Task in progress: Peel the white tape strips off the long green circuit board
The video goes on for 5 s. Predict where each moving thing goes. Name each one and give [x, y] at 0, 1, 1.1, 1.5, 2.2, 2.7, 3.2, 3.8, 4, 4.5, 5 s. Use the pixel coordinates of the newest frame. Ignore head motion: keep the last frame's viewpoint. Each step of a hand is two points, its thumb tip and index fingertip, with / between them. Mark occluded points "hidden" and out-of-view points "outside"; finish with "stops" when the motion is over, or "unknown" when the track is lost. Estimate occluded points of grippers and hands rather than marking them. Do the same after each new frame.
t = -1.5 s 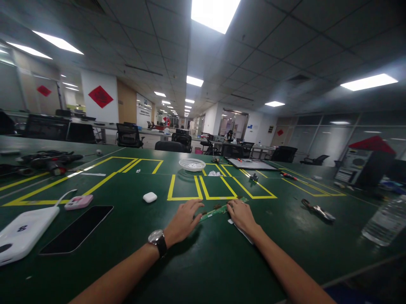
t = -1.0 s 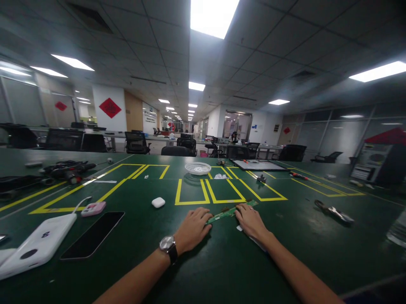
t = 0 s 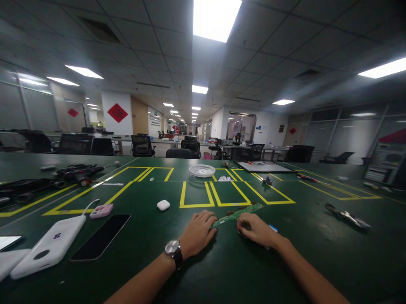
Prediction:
long green circuit board: [227, 219] [222, 256] [221, 259] [223, 257] [223, 258] [223, 259] [224, 253] [226, 216] [226, 215] [226, 216] [222, 223]
white ribbon strip with blue tip: [269, 227] [265, 226] [252, 237] [251, 240] [252, 250] [251, 249] [257, 244] stops
left hand: [216, 229]/[220, 220] [222, 244]/[229, 229] [223, 246]/[229, 232] [224, 245]/[227, 235] unknown
right hand: [241, 228]/[240, 231] [243, 232]/[229, 229] [252, 236]/[235, 230] [246, 236]/[236, 232] [235, 234]/[231, 231] [233, 234]/[232, 233] [229, 229]/[222, 228] [243, 214]/[241, 213] [241, 217]/[241, 212] [250, 209]/[245, 211] [234, 222]/[230, 215]

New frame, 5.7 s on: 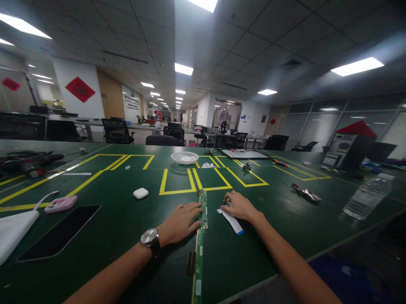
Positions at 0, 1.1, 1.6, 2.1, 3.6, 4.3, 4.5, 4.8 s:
long green circuit board: [201, 238] [201, 238] [198, 239] [196, 240] [204, 204] [212, 197] stops
white ribbon strip with blue tip: [232, 220] [221, 226] [219, 225] [220, 225] [243, 211] stops
left hand: [202, 223]/[205, 212] [200, 220]/[202, 210] [200, 219]/[204, 210] [199, 220]/[205, 211] [190, 202]/[194, 198] [198, 214]/[202, 208] stops
right hand: [221, 207]/[224, 202] [209, 212]/[207, 211] [208, 212]/[207, 212] [208, 213]/[207, 210] [228, 194]/[228, 196] [235, 191]/[234, 194] [236, 191]/[233, 193] [245, 186]/[244, 183]

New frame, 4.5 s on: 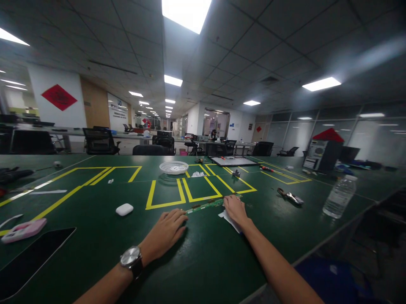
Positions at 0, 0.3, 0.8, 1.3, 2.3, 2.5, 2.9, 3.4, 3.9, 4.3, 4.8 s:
long green circuit board: [202, 207] [203, 207] [197, 210] [182, 244] [185, 251] [185, 251] [185, 250] [182, 248] [182, 246] [180, 239] [212, 199]
white ribbon strip with blue tip: [230, 220] [230, 220] [224, 218] [220, 217] [205, 236] [205, 235] [205, 235] [209, 233] [212, 232] stops
left hand: [185, 227]/[190, 220] [184, 227]/[189, 220] [182, 224]/[188, 217] [189, 233]/[196, 221] [193, 237]/[193, 227] [192, 238]/[194, 226] [192, 238]/[194, 226] [189, 240]/[193, 228] [188, 239]/[193, 227] [180, 219]/[184, 204] [184, 232]/[192, 223]
right hand: [224, 199]/[222, 200] [233, 193]/[232, 189] [209, 208]/[211, 202] [215, 206]/[215, 202] [197, 221]/[198, 218] [197, 221]/[198, 218] [196, 221]/[196, 220] [195, 222]/[194, 224] [197, 217]/[191, 219] [199, 215]/[192, 212] [224, 198]/[226, 200]

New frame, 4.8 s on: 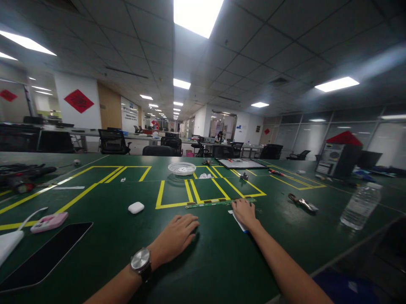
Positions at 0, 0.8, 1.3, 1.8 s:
white ribbon strip with blue tip: [239, 222] [240, 221] [216, 225] [205, 244]
right hand: [233, 201]/[234, 204] [237, 207]/[237, 209] [218, 223]/[215, 223] [209, 224]/[204, 226]

